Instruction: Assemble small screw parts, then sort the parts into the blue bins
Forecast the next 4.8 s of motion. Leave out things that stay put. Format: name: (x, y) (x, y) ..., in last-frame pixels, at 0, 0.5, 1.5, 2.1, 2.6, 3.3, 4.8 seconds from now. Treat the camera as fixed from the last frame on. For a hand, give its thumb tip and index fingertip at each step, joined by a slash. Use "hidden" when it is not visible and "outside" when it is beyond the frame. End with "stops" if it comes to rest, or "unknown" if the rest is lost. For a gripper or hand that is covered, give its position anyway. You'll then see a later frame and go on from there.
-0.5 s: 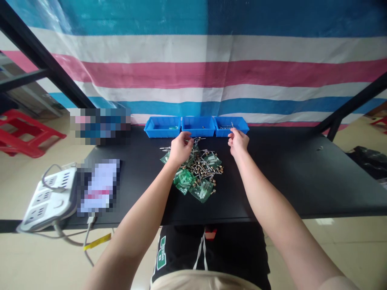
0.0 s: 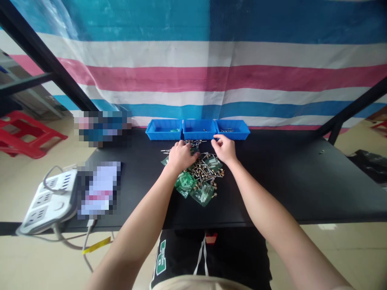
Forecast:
long silver screw: hidden hidden (199, 145) (201, 148) (208, 138) (223, 131) hidden
left hand: (198, 153)/(191, 148) (194, 152)/(194, 152) (200, 147)/(200, 140) (198, 145)/(197, 140) (196, 144)/(196, 140) (196, 147)/(196, 144) (196, 153)/(195, 152)
right hand: (213, 140)/(212, 138) (201, 155)/(199, 149) (203, 150)/(197, 145) (204, 150)/(204, 154) (210, 141)/(213, 145) (221, 133)/(223, 139) (201, 155)/(199, 153)

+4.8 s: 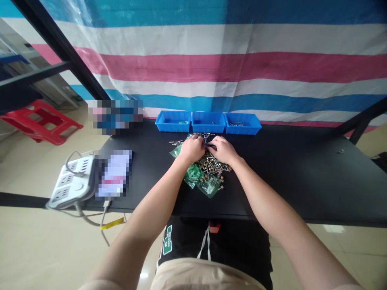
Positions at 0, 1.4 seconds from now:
left hand: (204, 145)/(203, 144) (173, 140)/(178, 139)

